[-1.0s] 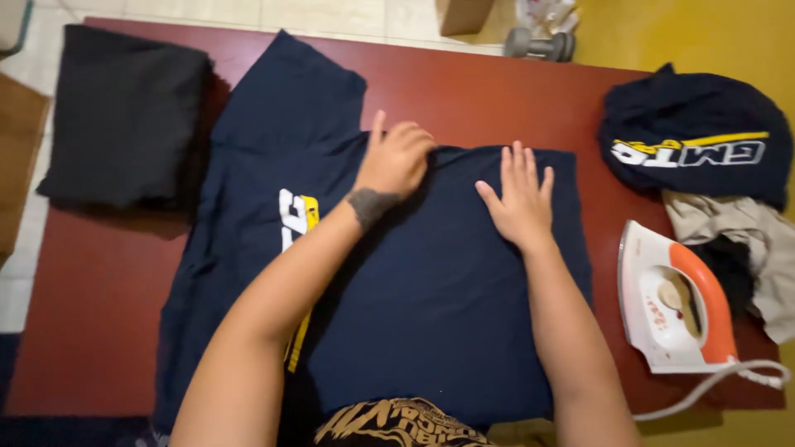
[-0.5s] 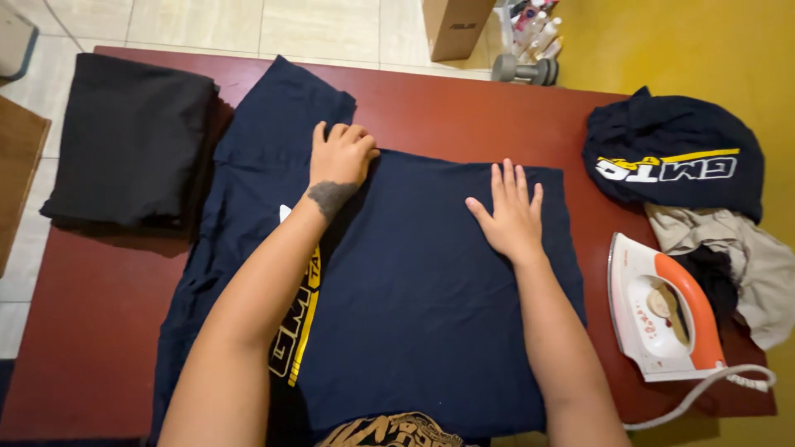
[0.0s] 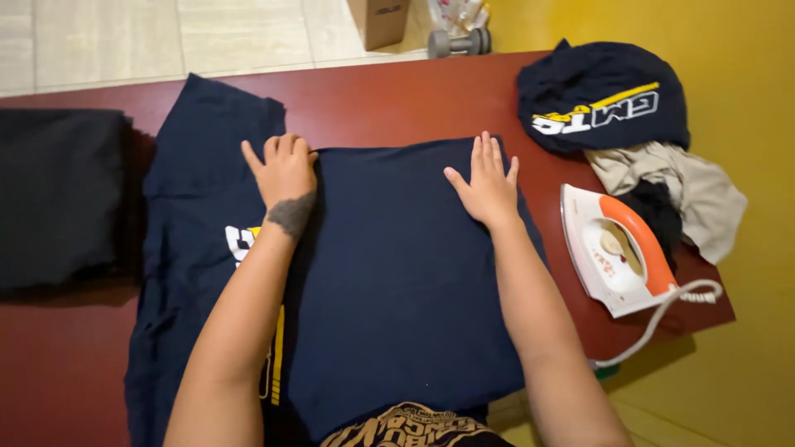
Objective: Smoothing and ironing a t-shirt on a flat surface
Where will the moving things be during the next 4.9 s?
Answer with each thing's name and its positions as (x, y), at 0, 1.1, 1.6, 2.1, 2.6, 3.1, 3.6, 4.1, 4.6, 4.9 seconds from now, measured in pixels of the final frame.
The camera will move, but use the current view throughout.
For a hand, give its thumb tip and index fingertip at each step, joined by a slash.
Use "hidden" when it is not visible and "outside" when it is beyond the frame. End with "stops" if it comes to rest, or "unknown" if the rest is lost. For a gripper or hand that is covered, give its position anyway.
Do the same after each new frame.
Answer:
navy t-shirt with white and yellow logo: (342, 276) (339, 286) (335, 291) (337, 284) (340, 274) (339, 272) (335, 275) (333, 280) stops
left hand: (317, 156)/(303, 153) (366, 194)/(348, 160) (364, 194)/(347, 159) (382, 149)/(376, 145) (380, 142)/(371, 143) (401, 192)/(385, 157) (401, 198)/(391, 162) (377, 220)/(369, 186) stops
right hand: (448, 170)/(477, 141) (392, 178)/(398, 158) (395, 156)/(401, 150) (404, 155)/(406, 150) (406, 149)/(409, 144) (406, 150)/(408, 143) (443, 183)/(464, 149) (413, 174)/(425, 142) (394, 150)/(397, 144) (398, 158)/(404, 142)

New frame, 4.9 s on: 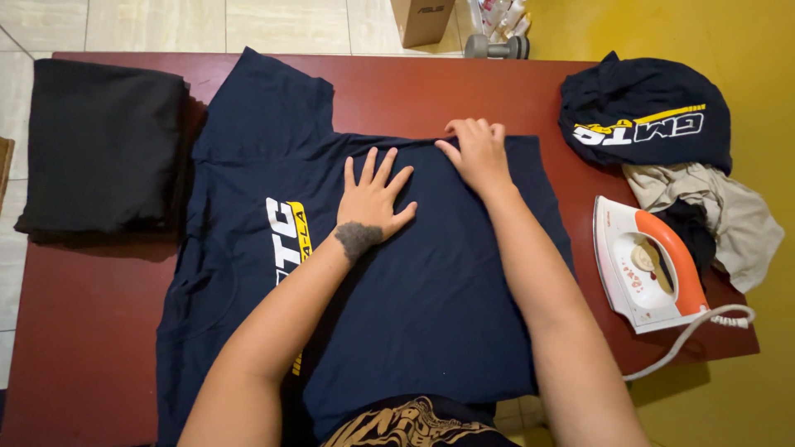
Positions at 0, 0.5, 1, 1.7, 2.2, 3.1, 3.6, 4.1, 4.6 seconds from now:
white and orange iron: (647, 266) (647, 266) (640, 260) (525, 241) (517, 231) (479, 224) (473, 197) (476, 199) (414, 210)
left hand: (415, 207)/(410, 167) (419, 203)/(415, 166) (487, 239)/(486, 199) (433, 225)/(422, 186) (422, 222)/(415, 186) (396, 214)/(384, 177) (393, 215)/(382, 178) (391, 213)/(382, 177) (284, 195)/(274, 169)
right hand: (440, 145)/(448, 129) (473, 203)/(495, 166) (632, 227)/(683, 222) (517, 238)/(554, 223) (503, 223)/(541, 216) (457, 219)/(493, 205) (451, 182)/(490, 176) (453, 185)/(490, 176) (387, 205)/(429, 197)

